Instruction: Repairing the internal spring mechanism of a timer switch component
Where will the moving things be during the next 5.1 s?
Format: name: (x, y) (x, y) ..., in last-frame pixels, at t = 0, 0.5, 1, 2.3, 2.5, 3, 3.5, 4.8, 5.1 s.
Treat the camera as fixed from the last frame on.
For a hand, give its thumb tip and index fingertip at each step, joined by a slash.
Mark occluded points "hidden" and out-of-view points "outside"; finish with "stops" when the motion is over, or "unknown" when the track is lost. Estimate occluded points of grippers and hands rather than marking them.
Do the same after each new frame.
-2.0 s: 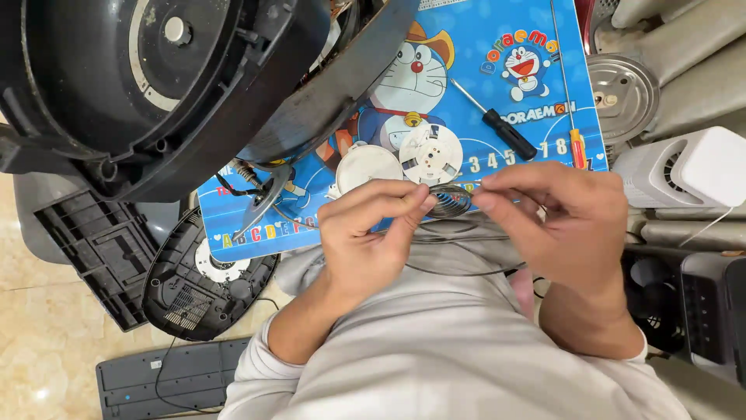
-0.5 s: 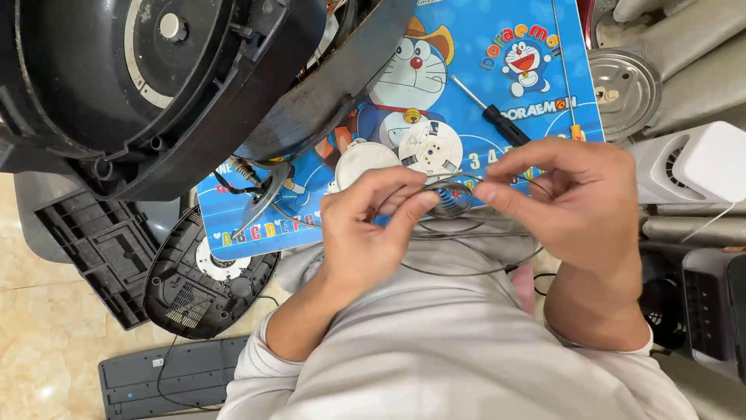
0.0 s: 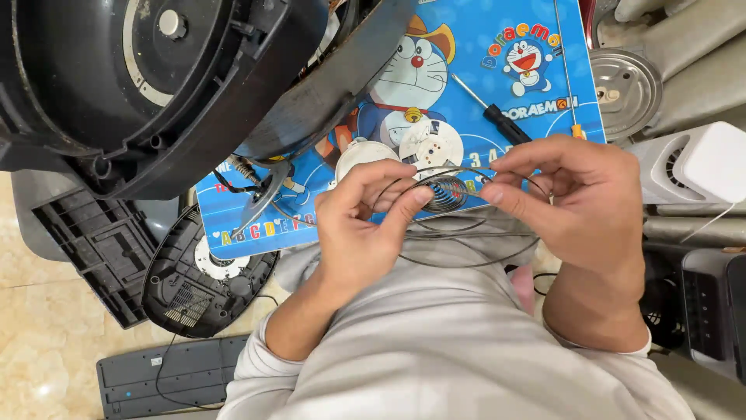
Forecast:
coiled metal spiral spring: (444, 192) (429, 180) (439, 186) (440, 198) (444, 191) (440, 185) (455, 196) (454, 196) (461, 206)
left hand: (425, 198)/(409, 173) (408, 185)/(384, 159) (422, 192)/(401, 165) (439, 201)/(434, 179) (428, 194)/(424, 181) (423, 192)/(405, 177) (439, 204)/(423, 175) (429, 205)/(430, 196) (438, 208)/(439, 197)
right hand: (492, 195)/(506, 171) (502, 195)/(508, 154) (500, 180)/(511, 155) (454, 195)/(447, 180) (467, 191)/(461, 163) (498, 178)/(492, 170) (483, 184)/(475, 170) (489, 191)/(477, 182) (492, 203)/(455, 189)

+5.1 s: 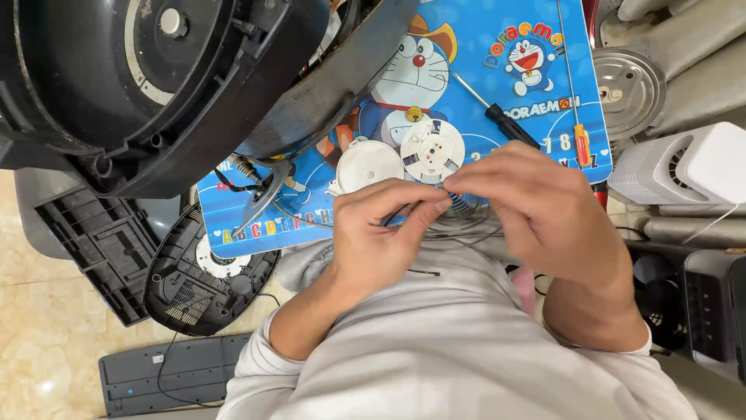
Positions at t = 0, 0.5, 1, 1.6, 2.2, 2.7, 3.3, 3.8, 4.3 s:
coiled metal spiral spring: (463, 204) (450, 190) (450, 186) (439, 180) (439, 180) (444, 187) (449, 189) (402, 155) (403, 155)
left hand: (440, 207)/(440, 196) (430, 194)/(427, 186) (432, 190)/(428, 172) (421, 188)/(411, 171) (426, 189)/(418, 169) (436, 194)/(427, 164) (435, 191)/(430, 176) (379, 164)/(362, 149) (376, 169)/(349, 141)
right hand: (494, 202)/(457, 188) (489, 188)/(480, 170) (486, 190)/(476, 159) (465, 191)/(474, 160) (456, 186)/(473, 165) (456, 183)/(450, 164) (456, 184)/(463, 153) (421, 256)/(414, 230) (509, 238)/(496, 224)

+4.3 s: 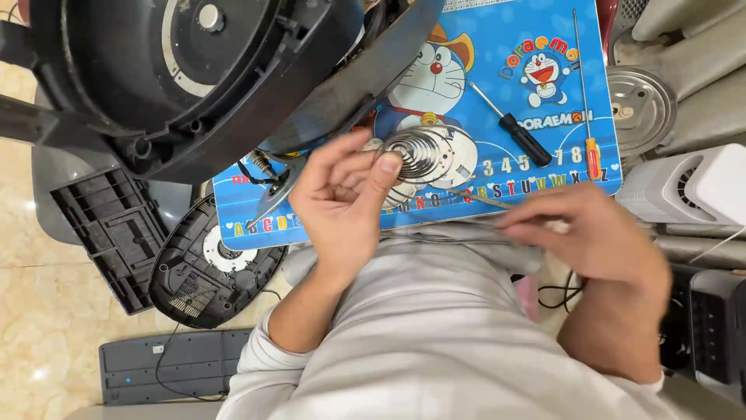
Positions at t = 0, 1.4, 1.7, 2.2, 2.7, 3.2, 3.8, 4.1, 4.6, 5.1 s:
coiled metal spiral spring: (416, 155) (423, 169) (450, 189) (466, 189) (468, 191) (465, 186) (452, 181) (438, 167) (443, 171) (443, 173)
left hand: (392, 167)/(366, 138) (401, 179)/(386, 144) (435, 188)/(430, 168) (446, 193)/(444, 169) (451, 201)/(448, 169) (448, 196)/(439, 155) (437, 193)/(415, 164) (419, 183)/(395, 151) (426, 185)/(407, 157) (423, 186)/(409, 163)

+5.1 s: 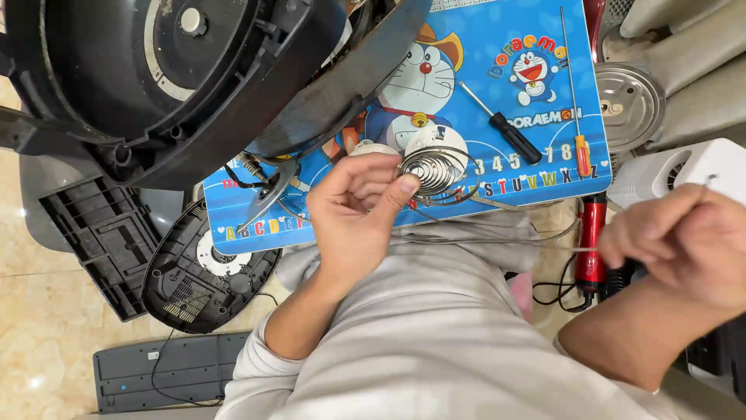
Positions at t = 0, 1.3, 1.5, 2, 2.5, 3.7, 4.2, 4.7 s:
coiled metal spiral spring: (431, 173) (447, 174) (446, 172) (449, 181) (443, 179) (459, 191) (449, 188) (445, 188)
left hand: (411, 187)/(396, 164) (429, 191)/(417, 163) (427, 187)/(416, 162) (431, 192)/(423, 166) (427, 193)/(416, 163) (434, 199)/(433, 177) (423, 193)/(415, 172) (427, 197)/(421, 173)
right hand: (701, 217)/(652, 235) (479, 196)/(493, 184) (489, 179)/(503, 179) (494, 184)/(515, 174) (510, 188)/(531, 174) (503, 200)/(503, 185) (532, 183)/(528, 171) (717, 132)/(687, 156)

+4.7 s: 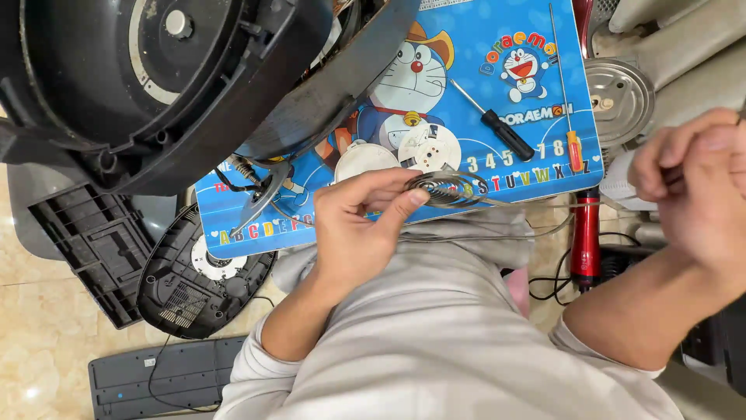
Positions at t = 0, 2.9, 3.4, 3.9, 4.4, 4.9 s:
left hand: (422, 199)/(416, 174) (410, 187)/(413, 171) (427, 205)/(424, 179) (431, 208)/(432, 187) (426, 206)/(432, 186) (425, 210)/(443, 174)
right hand: (712, 131)/(682, 155) (680, 187)/(670, 179) (469, 196)/(470, 181) (457, 209)/(458, 195) (459, 202)/(449, 187) (458, 201)/(442, 191)

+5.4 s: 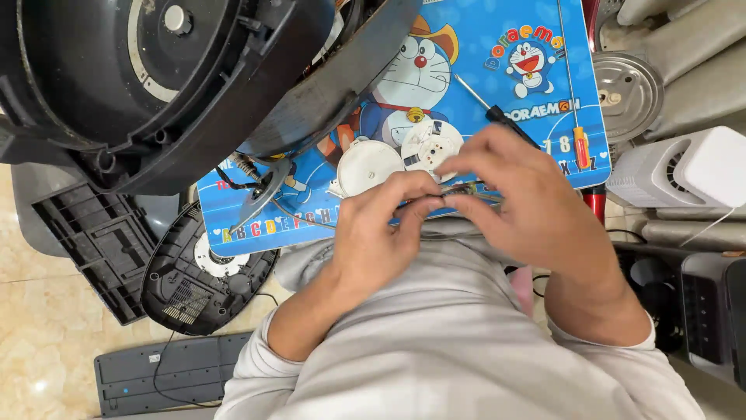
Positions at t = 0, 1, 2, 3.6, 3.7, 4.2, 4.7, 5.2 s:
coiled metal spiral spring: (452, 191) (436, 188) (417, 162) (366, 156) (369, 160) (321, 164) (403, 175) (450, 192)
left hand: (430, 201)/(432, 187) (407, 207)/(418, 210) (399, 163)/(374, 204) (352, 160)/(328, 207) (354, 162)/(328, 210) (311, 167)/(286, 212) (391, 182)/(347, 232) (431, 202)/(389, 232)
right hand: (453, 201)/(444, 175) (445, 196)/(447, 200) (427, 203)/(412, 210) unknown

